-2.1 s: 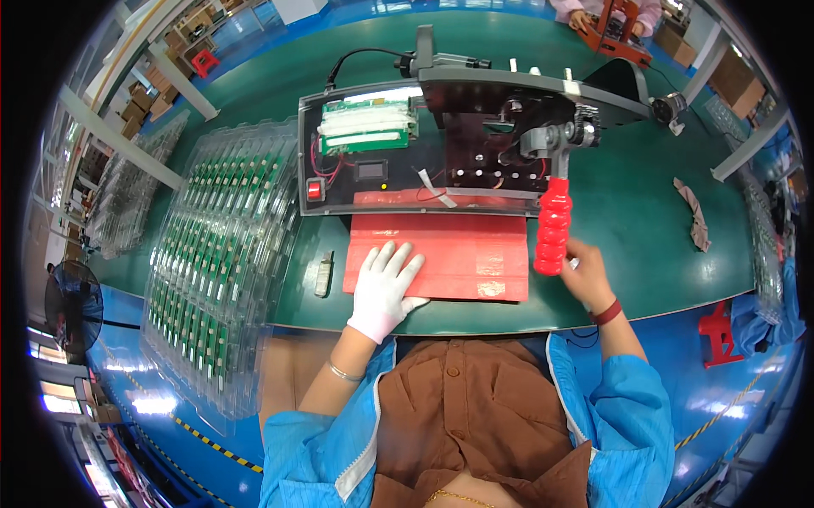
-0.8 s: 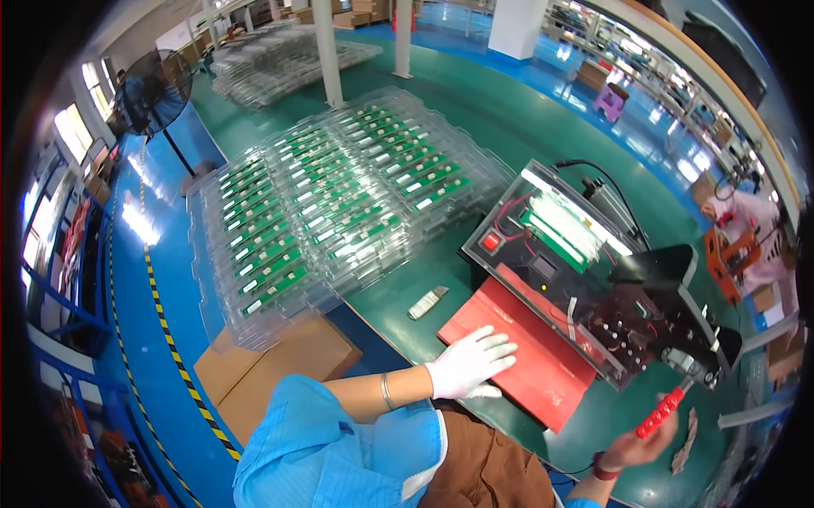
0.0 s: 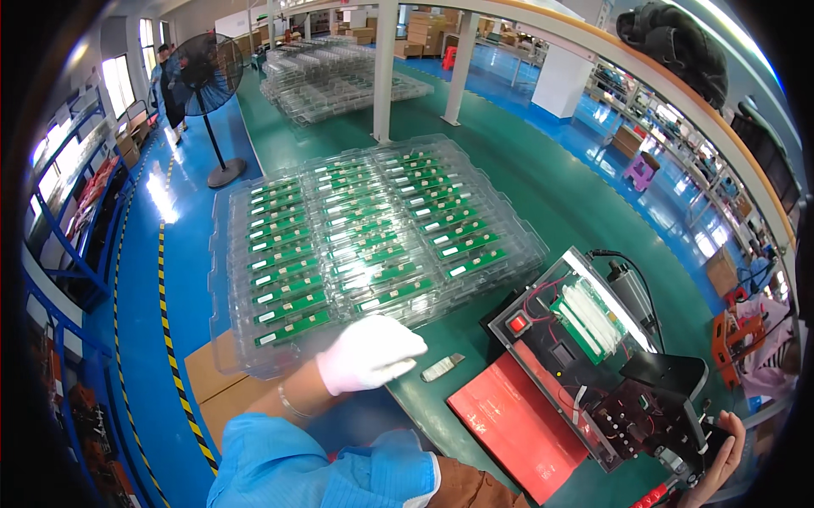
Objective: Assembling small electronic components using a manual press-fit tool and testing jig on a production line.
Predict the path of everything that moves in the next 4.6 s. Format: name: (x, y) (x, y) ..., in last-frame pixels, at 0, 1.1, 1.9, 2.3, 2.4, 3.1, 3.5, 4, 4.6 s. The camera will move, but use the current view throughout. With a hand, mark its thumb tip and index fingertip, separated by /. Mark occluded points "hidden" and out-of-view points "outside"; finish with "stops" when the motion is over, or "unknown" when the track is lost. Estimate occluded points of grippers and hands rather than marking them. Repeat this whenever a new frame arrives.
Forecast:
red-handled clamp lever of the test jig: (653, 495) (653, 495) (653, 495) (653, 495) (653, 495) (653, 495) (653, 495) (653, 495) (735, 423)
left hand: (411, 362)/(420, 348) (365, 321)/(383, 289) (384, 170)/(378, 155) (398, 168)/(394, 159) (400, 169)/(399, 161) (426, 163)/(431, 149) (516, 210)/(534, 180) (516, 306)/(527, 274) (550, 396)/(580, 387)
right hand: (730, 439)/(743, 411) (726, 460)/(722, 452) (719, 467)/(718, 460) (716, 474)/(717, 465) (713, 481)/(717, 467) (718, 466)/(718, 452) (722, 451)/(719, 439) (614, 482)/(629, 476) (757, 399)/(743, 388)

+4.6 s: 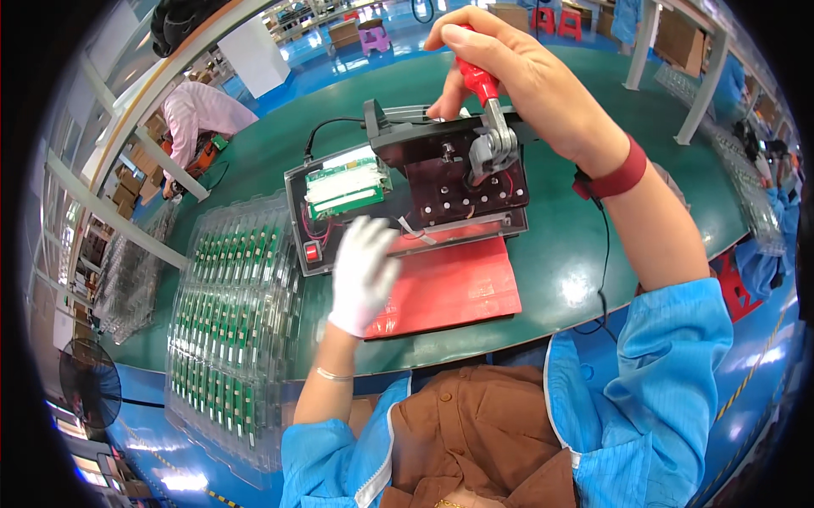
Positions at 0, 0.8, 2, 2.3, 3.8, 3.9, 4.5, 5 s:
red-handled clamp lever of the test jig: (474, 70) (502, 77) (502, 81) (507, 78) hidden hidden (537, 75) (485, 69)
narrow green circuit board: hidden hidden (132, 334) (193, 291) (201, 267) (194, 297) (194, 297) hidden
left hand: (386, 261)/(388, 231) (472, 224)/(480, 207) (132, 359)/(126, 342) (167, 318)/(170, 297) (186, 269)/(187, 263) (177, 280)/(179, 272) (179, 454)/(179, 461) (214, 447)/(217, 452)
right hand: (444, 29)/(428, 51) (482, 36)/(456, 47) (491, 40)/(459, 53) (498, 38)/(467, 53) (569, 62)/(510, 51) (580, 65)/(513, 51) (541, 47)/(494, 53) (473, 31)/(435, 42)

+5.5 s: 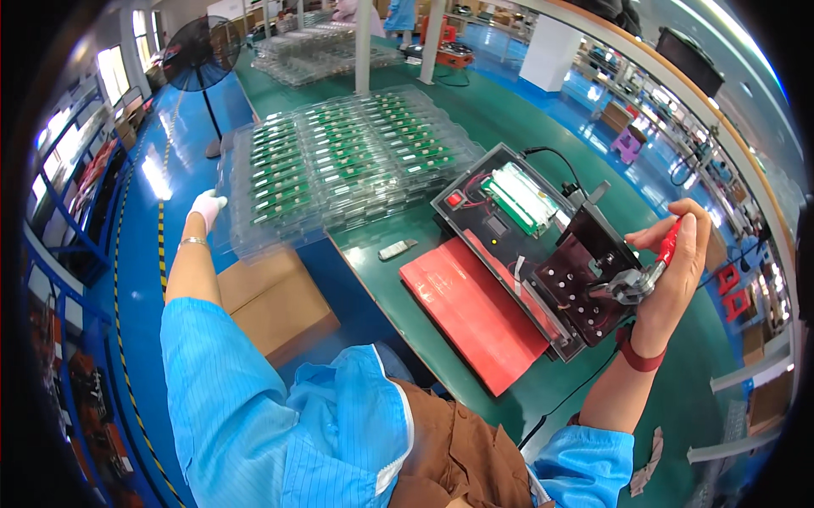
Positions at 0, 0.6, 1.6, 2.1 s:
red-handled clamp lever of the test jig: (670, 241) (672, 256) (674, 266) (676, 249)
clear plastic tray of green circuit boards: (337, 159) (331, 154) (531, 152) (554, 173)
left hand: (223, 200)/(215, 198) (236, 172)/(233, 169) (460, 129)/(458, 118) (496, 145)/(498, 133)
right hand: (690, 219)/(667, 200) (690, 239)/(674, 218) (692, 266)/(677, 248) (692, 261)/(677, 236)

